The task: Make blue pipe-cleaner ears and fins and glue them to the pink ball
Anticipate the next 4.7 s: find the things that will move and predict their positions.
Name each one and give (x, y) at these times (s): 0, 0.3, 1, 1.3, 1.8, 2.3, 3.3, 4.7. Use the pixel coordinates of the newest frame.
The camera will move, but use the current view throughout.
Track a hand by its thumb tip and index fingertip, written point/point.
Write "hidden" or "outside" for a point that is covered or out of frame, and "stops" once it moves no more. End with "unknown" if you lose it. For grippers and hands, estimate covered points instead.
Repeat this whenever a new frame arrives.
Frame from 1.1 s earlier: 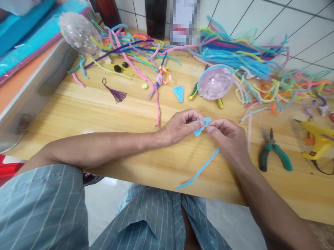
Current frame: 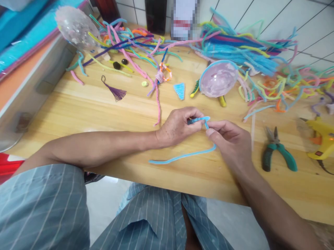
blue pipe-cleaner triangle with long tail: (201, 120) (202, 118) (209, 123) (209, 124) (206, 122) (205, 120) (205, 120) (204, 123)
left hand: (210, 122)/(203, 125) (211, 121)/(204, 124) (213, 122)/(214, 124) (220, 129)/(211, 122) (218, 128)/(211, 123) (217, 124)/(209, 122) (218, 128)/(207, 123) (218, 128)/(207, 126)
right hand: (204, 129)/(204, 127) (205, 128)/(205, 125) (215, 123)/(213, 121) (215, 123)/(215, 121) (209, 127)/(212, 126) (206, 128)/(211, 127) (209, 127)/(211, 127) (205, 127)/(209, 129)

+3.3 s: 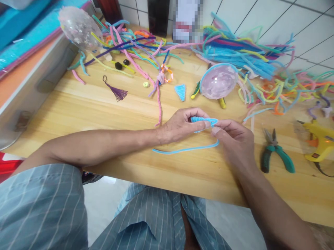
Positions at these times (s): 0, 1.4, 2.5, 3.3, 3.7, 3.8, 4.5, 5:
blue pipe-cleaner triangle with long tail: (206, 121) (205, 124) (203, 125) (209, 129) (208, 126) (207, 126) (207, 129) (205, 130)
left hand: (218, 129)/(207, 125) (219, 129)/(207, 127) (216, 128)/(205, 130) (220, 136)/(212, 128) (219, 133)/(212, 127) (218, 133)/(213, 127) (218, 124)/(210, 127) (218, 125)/(207, 127)

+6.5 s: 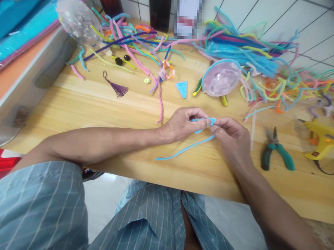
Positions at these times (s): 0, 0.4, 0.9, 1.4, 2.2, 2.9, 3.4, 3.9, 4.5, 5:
blue pipe-cleaner triangle with long tail: (205, 123) (204, 125) (210, 128) (206, 123) (204, 120) (205, 125) (205, 124) (202, 123) (206, 127) (206, 124)
left hand: (221, 124)/(206, 125) (214, 127)/(206, 130) (216, 134)/(216, 130) (219, 130)/(212, 123) (223, 125)/(210, 124) (219, 121)/(208, 123) (218, 119)/(206, 122) (215, 125)/(209, 127) (213, 132)/(219, 130) (222, 130)/(209, 125)
right hand: (207, 125)/(211, 127) (207, 127)/(212, 130) (210, 125)/(216, 128) (208, 125)/(215, 124) (209, 126)/(212, 125) (207, 124)/(212, 124) (208, 126)/(212, 126) (205, 124)/(212, 128) (209, 124)/(215, 127) (208, 126)/(217, 123)

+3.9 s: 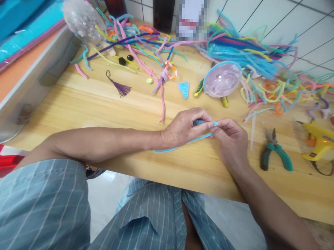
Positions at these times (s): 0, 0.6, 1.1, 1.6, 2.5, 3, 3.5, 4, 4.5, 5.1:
blue pipe-cleaner triangle with long tail: (204, 123) (207, 127) (208, 124) (207, 121) (208, 124) (205, 127) (205, 130) (205, 130) (216, 126) (206, 123)
left hand: (216, 125)/(211, 127) (215, 132)/(220, 130) (224, 130)/(210, 125) (226, 129)/(211, 124) (223, 128)/(208, 125) (222, 126)/(208, 125) (222, 128)/(209, 126) (215, 127)/(206, 130) (216, 127)/(212, 131) (218, 132)/(212, 125)
right hand: (206, 125)/(213, 129) (211, 124)/(216, 127) (209, 126)/(218, 123) (214, 124)/(216, 125) (213, 125)/(214, 127) (208, 125)/(212, 126) (209, 125)/(211, 128) (210, 128)/(212, 129) (211, 126)/(217, 128) (213, 125)/(218, 124)

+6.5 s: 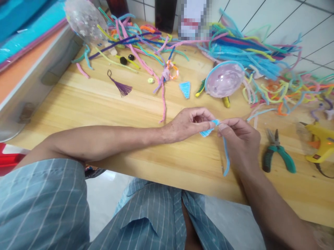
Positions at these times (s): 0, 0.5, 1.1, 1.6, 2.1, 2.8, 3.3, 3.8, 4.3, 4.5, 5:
blue pipe-cleaner triangle with long tail: (209, 130) (209, 126) (211, 126) (211, 132) (217, 136) (219, 137) (217, 140) (225, 145) (219, 142) (218, 141) (216, 136)
left hand: (225, 129)/(213, 125) (221, 129)/(208, 127) (210, 124)/(205, 127) (223, 127)/(212, 129) (224, 130)/(216, 132) (217, 132)/(214, 131) (210, 130)/(209, 133) (215, 133)/(211, 134) (211, 133)/(212, 136) (212, 133)/(213, 137) (212, 132)/(209, 133)
right hand: (218, 125)/(218, 127) (214, 127)/(215, 128) (214, 126)/(212, 129) (211, 126)/(217, 125) (212, 127)/(218, 127) (211, 128)/(218, 127) (210, 129)/(216, 132) (220, 131)/(219, 136) (211, 132)/(217, 134) (209, 134)/(220, 131) (211, 133)/(217, 126)

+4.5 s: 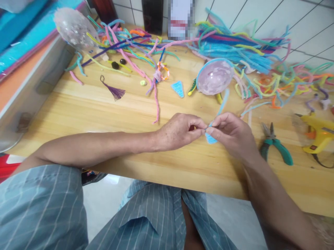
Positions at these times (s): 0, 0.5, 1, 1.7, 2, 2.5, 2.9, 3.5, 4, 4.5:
blue pipe-cleaner triangle with long tail: (211, 138) (209, 133) (210, 135) (211, 127) (211, 122) (209, 117) (210, 111) (210, 117) (210, 117) (215, 118)
left hand: (204, 131)/(206, 134) (205, 130)/(202, 131) (213, 130)/(203, 130) (216, 123)/(207, 123) (207, 110)/(206, 118) (206, 116)/(203, 125) (212, 119)/(201, 129) (205, 124)/(198, 132) (201, 128)/(197, 131) (211, 127)/(201, 130)
right hand: (201, 131)/(212, 128) (202, 131)/(209, 123) (202, 129)/(208, 126) (215, 120)/(215, 119) (218, 117)/(218, 117) (213, 125)/(211, 126) (211, 123)/(210, 119) (207, 125)/(208, 124) (210, 121)/(212, 116) (221, 114)/(222, 113)

